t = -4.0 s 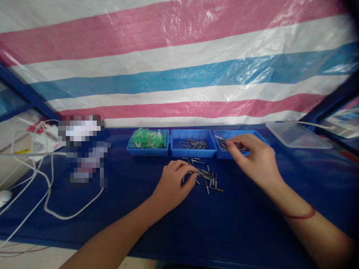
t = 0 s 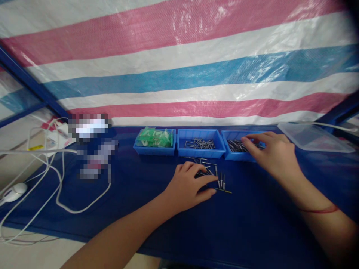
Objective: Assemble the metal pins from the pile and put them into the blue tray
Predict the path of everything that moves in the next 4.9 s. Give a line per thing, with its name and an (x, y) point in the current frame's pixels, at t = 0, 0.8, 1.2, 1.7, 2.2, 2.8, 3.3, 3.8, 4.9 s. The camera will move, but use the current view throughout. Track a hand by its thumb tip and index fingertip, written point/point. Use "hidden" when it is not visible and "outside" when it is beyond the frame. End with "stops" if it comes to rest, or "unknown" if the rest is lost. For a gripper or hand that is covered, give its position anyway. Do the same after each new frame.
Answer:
silver metal pin: hidden (217, 182) (209, 170) (210, 168) (208, 168) (216, 166) hidden hidden hidden
left hand: (215, 192)/(218, 180) (219, 195)/(216, 193) (205, 171)/(205, 174) (207, 173)/(207, 173) (203, 168)/(204, 169) (209, 179)/(209, 176) (204, 180)/(204, 178) (205, 180)/(203, 177) (204, 170)/(204, 170)
right hand: (246, 140)/(247, 139) (227, 154)/(225, 156) (215, 175)/(212, 178) (215, 170)/(211, 169) (211, 171)/(209, 176) (223, 162)/(225, 165) (244, 144)/(242, 142) (217, 168)/(215, 169) (212, 172)/(210, 178)

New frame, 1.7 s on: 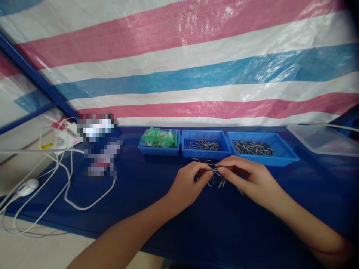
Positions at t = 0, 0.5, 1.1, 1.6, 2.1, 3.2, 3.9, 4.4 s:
left hand: (212, 174)/(212, 174) (208, 168)/(209, 169) (214, 180)/(214, 178) (209, 181)/(208, 179) (210, 181)/(208, 179) (209, 171)/(209, 171) (210, 174)/(211, 172) (212, 176)/(213, 172)
right hand: (220, 171)/(216, 170) (216, 172)/(214, 177) (229, 163)/(230, 166) (251, 145)/(249, 143) (223, 169)/(220, 170) (217, 173)/(215, 179) (216, 175)/(212, 175) (227, 168)/(228, 172)

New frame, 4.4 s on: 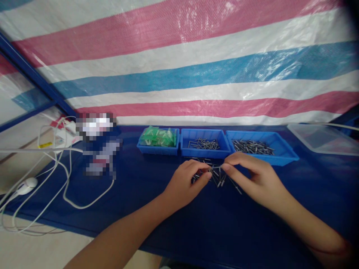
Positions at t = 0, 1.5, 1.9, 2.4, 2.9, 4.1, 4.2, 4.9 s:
silver metal pin: hidden (208, 170) (209, 172) (213, 167) (240, 144) hidden hidden hidden
left hand: (210, 175)/(211, 171) (210, 174)/(209, 167) (211, 172)/(210, 172) (207, 171)/(207, 169) (206, 175)/(206, 166) (203, 176)/(201, 176) (204, 175)/(202, 175) (213, 177)/(212, 175)
right hand: (225, 167)/(226, 172) (211, 177)/(208, 179) (211, 178)/(208, 182) (217, 171)/(214, 171) (244, 147)/(243, 150) (212, 175)/(207, 172) (211, 177)/(206, 173) (213, 174)/(211, 172)

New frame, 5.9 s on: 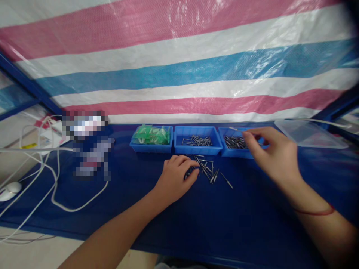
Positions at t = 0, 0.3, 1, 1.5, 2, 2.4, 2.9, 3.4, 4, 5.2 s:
silver metal pin: hidden hidden hidden (201, 169) (204, 167) (205, 171) (229, 143) hidden hidden hidden
left hand: (198, 172)/(199, 168) (196, 176)/(198, 169) (192, 173)/(197, 173) (199, 170)/(200, 172) (206, 173)/(207, 172) (209, 177)/(206, 174) (205, 171)/(202, 160) (205, 185)/(210, 173) (219, 200)/(222, 190) (178, 173)/(178, 167)
right hand: (246, 136)/(245, 137) (263, 131)/(264, 133) (215, 161)/(211, 160) (207, 174)/(203, 169) (207, 168)/(206, 169) (209, 170)/(206, 171) (236, 147)/(236, 150) (239, 148)/(237, 150) (217, 167)/(214, 169) (207, 173)/(202, 170)

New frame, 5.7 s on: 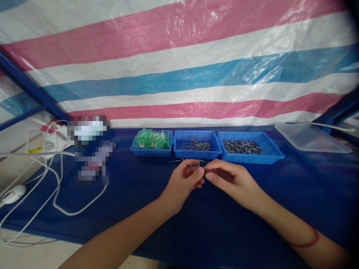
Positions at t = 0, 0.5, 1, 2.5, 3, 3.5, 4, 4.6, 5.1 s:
left hand: (207, 170)/(201, 166) (212, 176)/(211, 180) (207, 175)/(204, 175) (203, 184)/(207, 179) (201, 179)/(199, 177) (206, 174)/(202, 176) (200, 166)/(201, 167) (200, 170)/(200, 168) (205, 173)/(204, 174)
right hand: (208, 174)/(205, 177) (210, 173)/(208, 173) (210, 173)/(207, 176) (217, 163)/(215, 163) (214, 166)/(212, 168) (207, 175)/(204, 173) (207, 171)/(206, 176) (206, 174)/(205, 177) (212, 171)/(214, 175)

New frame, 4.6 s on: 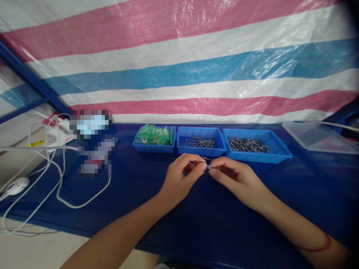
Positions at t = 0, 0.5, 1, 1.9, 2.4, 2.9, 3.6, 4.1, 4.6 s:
left hand: (204, 166)/(204, 165) (209, 170)/(208, 171) (209, 184)/(209, 173) (206, 169)/(204, 169) (213, 176)/(215, 173) (213, 177)/(211, 174) (202, 178)/(201, 172) (202, 172)/(201, 171) (207, 171)/(206, 168)
right hand: (210, 171)/(209, 174) (217, 168)/(219, 173) unknown

